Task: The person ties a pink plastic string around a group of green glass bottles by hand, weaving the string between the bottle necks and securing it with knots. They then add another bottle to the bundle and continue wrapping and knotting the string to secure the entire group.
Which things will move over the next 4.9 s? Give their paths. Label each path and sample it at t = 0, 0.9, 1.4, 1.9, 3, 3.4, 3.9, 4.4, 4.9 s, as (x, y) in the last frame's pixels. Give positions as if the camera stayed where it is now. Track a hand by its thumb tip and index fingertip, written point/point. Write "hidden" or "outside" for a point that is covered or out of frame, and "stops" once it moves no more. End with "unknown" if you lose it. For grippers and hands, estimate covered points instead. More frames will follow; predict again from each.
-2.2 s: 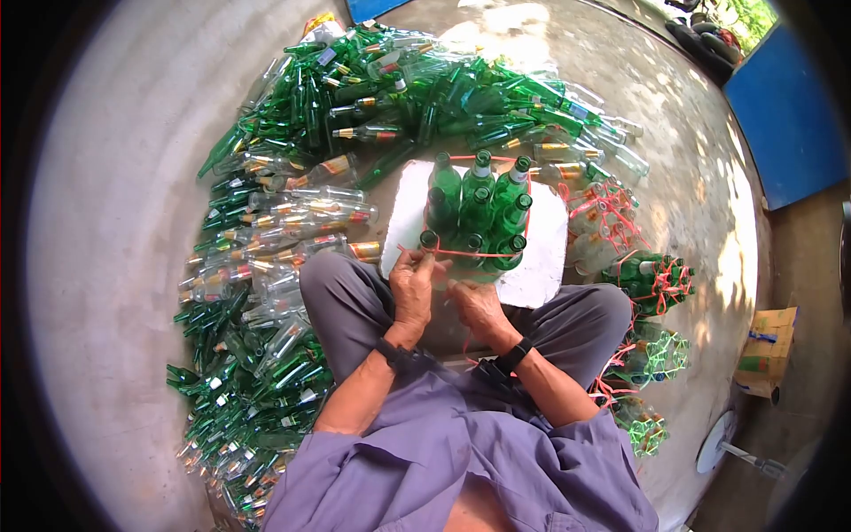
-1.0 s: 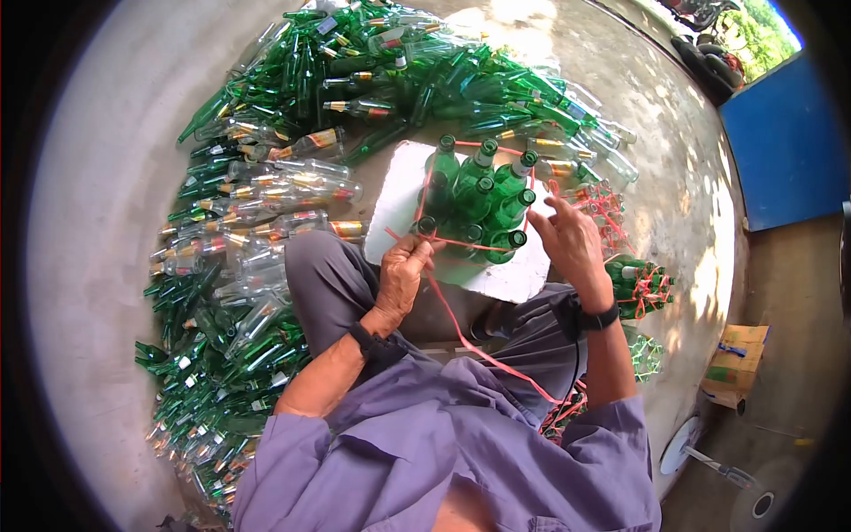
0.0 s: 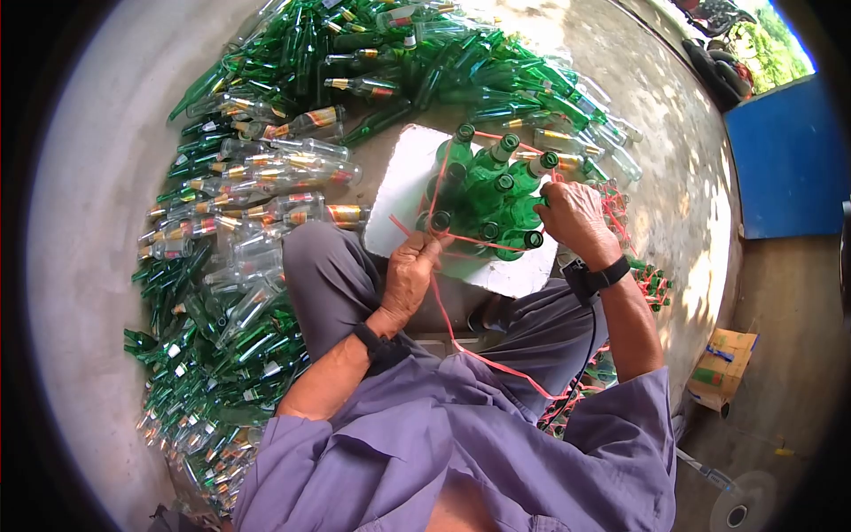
bundle of green glass bottles: (488, 197) (488, 197) (470, 196) (470, 198) (472, 204) (481, 200) (476, 196) (479, 196) (484, 195)
left hand: (435, 241)/(440, 255) (437, 239)/(439, 255) (439, 241)/(448, 240) (438, 244)/(451, 238) (438, 242)/(448, 240) (440, 242)/(448, 227) (439, 242)/(448, 246) (441, 242)/(445, 249) (441, 243)/(450, 242)
right hand: (539, 211)/(554, 207) (541, 210)/(556, 205) (469, 177)/(485, 154) (455, 180)/(459, 180) (469, 182)/(477, 152) (483, 195)/(505, 188) (488, 191)/(505, 188) (508, 204)/(522, 197) (511, 204)/(508, 195)

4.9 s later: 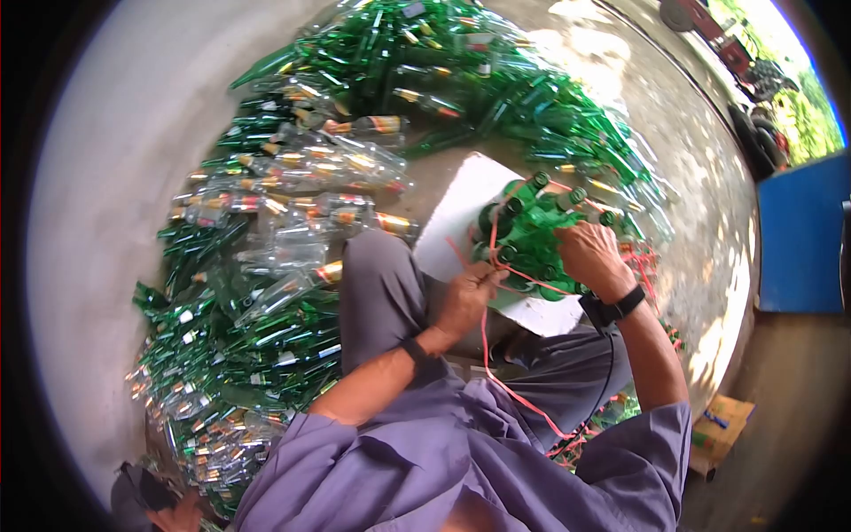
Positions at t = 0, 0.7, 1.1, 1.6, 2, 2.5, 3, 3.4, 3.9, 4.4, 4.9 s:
left hand: (499, 276)/(506, 276) (500, 274)/(504, 274) (501, 274)/(502, 281) (493, 277)/(493, 283) (492, 288)/(493, 289) (477, 282)/(470, 289) (234, 194)/(242, 194) (226, 336)/(221, 332) (237, 351)/(234, 338) (235, 350)/(232, 339) (238, 365)/(237, 354)
right hand: (566, 251)/(565, 242) (563, 247)/(563, 213) (572, 244)/(574, 204) (502, 295)/(503, 296) (494, 273)/(489, 282) (496, 275)/(486, 287) (492, 274)/(486, 280) stops

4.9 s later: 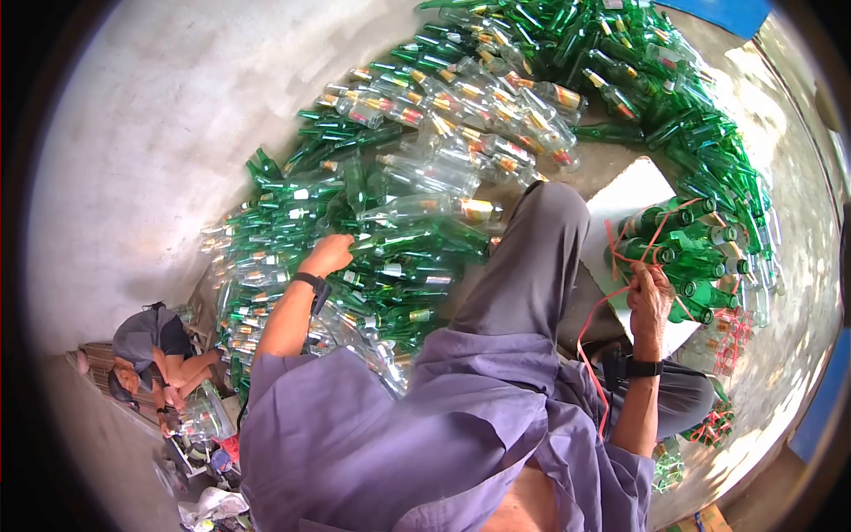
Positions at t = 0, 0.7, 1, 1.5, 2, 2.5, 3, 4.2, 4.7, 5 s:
pink plastic string: (641, 265) (643, 264) (645, 260) (647, 263) (649, 263) (650, 263) (672, 297) (642, 272) stops
green glass bottle: (396, 243) (453, 244) (605, 178) (778, 225) (738, 258) (737, 260) (717, 279) (692, 266) stops
left hand: (345, 254)/(348, 244) (411, 211)/(401, 206) (550, 137)/(537, 117) (814, 198)/(811, 178) (769, 254)/(774, 234) (764, 272)/(767, 245) (709, 310)/(729, 282) (652, 259)/(651, 252) (651, 251)/(651, 246) (653, 252)/(653, 248)
right hand: (641, 265)/(635, 267) (641, 265)/(630, 275) (638, 268)/(627, 272) (641, 269)/(630, 270) (644, 270)/(633, 273) (644, 269)/(633, 273) (637, 267)/(640, 259) (643, 267)/(630, 274) (634, 274)/(622, 281) (640, 293)/(630, 295)

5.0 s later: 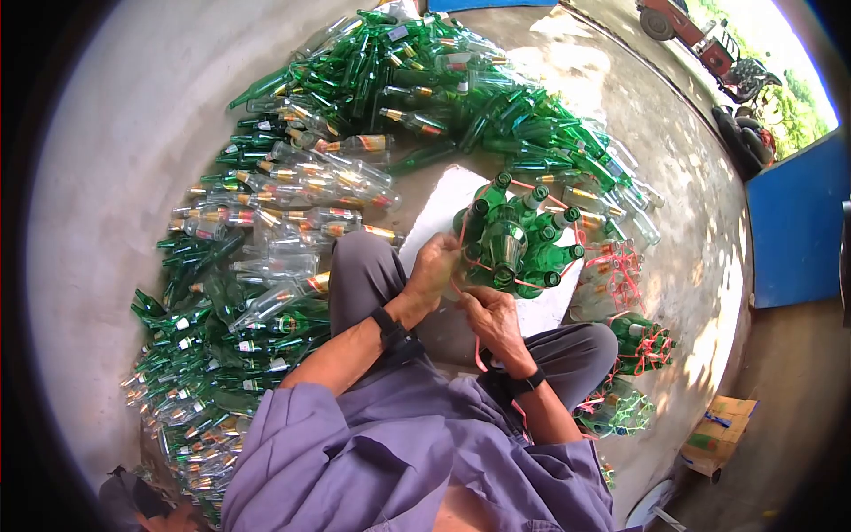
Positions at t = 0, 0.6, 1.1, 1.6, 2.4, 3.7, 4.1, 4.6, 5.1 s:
green glass bottle: (504, 246) (500, 248) (524, 232) (529, 216) (525, 207) (519, 212) (512, 212) (515, 208) (501, 231)
right hand: (466, 294)/(460, 300) (488, 278)/(516, 235) (518, 236)/(541, 222) (549, 203)/(568, 210) (543, 183)/(568, 179) (527, 182)/(550, 191) (517, 184)/(541, 196) (520, 180)/(543, 201) (503, 222)/(526, 223)

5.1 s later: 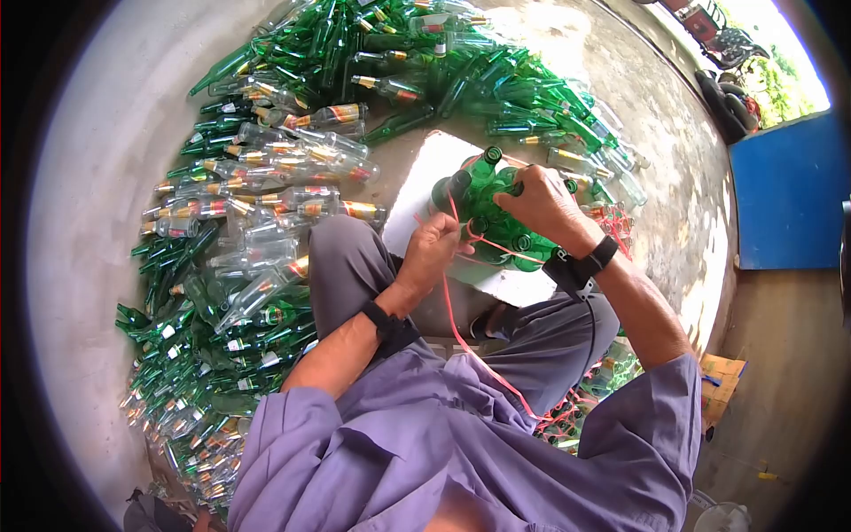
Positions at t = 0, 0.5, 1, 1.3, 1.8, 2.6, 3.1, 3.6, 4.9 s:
bundle of green glass bottles: (503, 215) (503, 215) (503, 215) (503, 215) (503, 215) (521, 214) stops
pink plastic string: (471, 237) (468, 240) (471, 240) (473, 248) (472, 245) (495, 248) (496, 251) (496, 249) (504, 246)
left hand: (459, 231)/(461, 234) (459, 237)/(462, 240) (469, 242)/(473, 242) (471, 255)/(475, 254) (471, 285)/(475, 285) (486, 226)/(510, 186) (487, 223)/(520, 189) (485, 227)/(518, 194) (513, 241)/(515, 195)
right hand: (501, 195)/(525, 195) (497, 213)/(519, 207) (496, 205)/(514, 195) (487, 261)/(493, 264) (470, 254)/(463, 260) (484, 252)/(472, 254) (486, 268)/(481, 259) (495, 258)/(489, 259) (538, 243)/(540, 245)

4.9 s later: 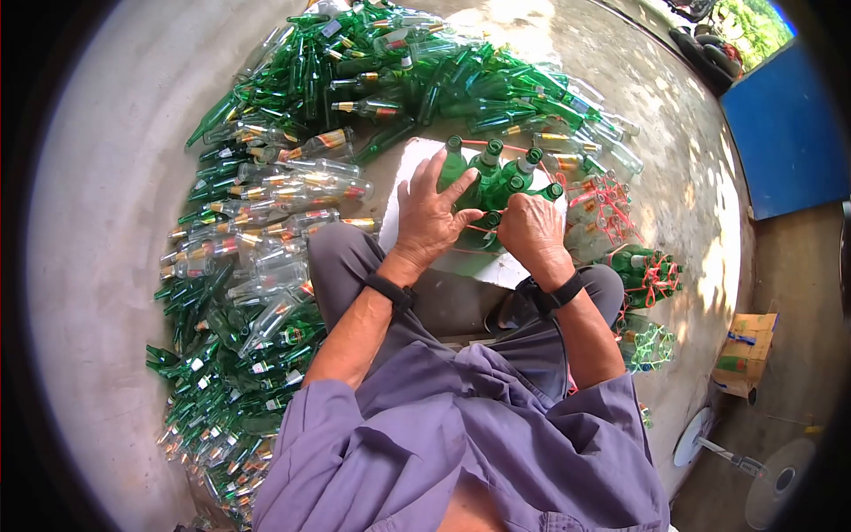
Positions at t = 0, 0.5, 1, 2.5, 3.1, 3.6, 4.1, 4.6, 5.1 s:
bundle of green glass bottles: (492, 194) (491, 193) (487, 194) (496, 190) (506, 192) (509, 191) stops
pink plastic string: (479, 226) (474, 216) (495, 219) (508, 231) (513, 231) (514, 232) (513, 230) (504, 224) (500, 217)
left hand: (483, 218)/(476, 175) (491, 230)/(476, 175) (495, 229)/(495, 209) (496, 229)/(523, 202) (497, 234)/(531, 210) (512, 229)/(540, 209) (508, 227)/(510, 212) (484, 201)/(492, 194) (472, 174)/(475, 167)
right hand: (511, 217)/(515, 219) (507, 221)/(513, 226) (500, 227)/(510, 232) (492, 225)/(482, 241) (491, 221)/(481, 240) (496, 226)/(481, 245) (502, 227)/(491, 248) (505, 236)/(503, 254) (505, 235)/(503, 251)

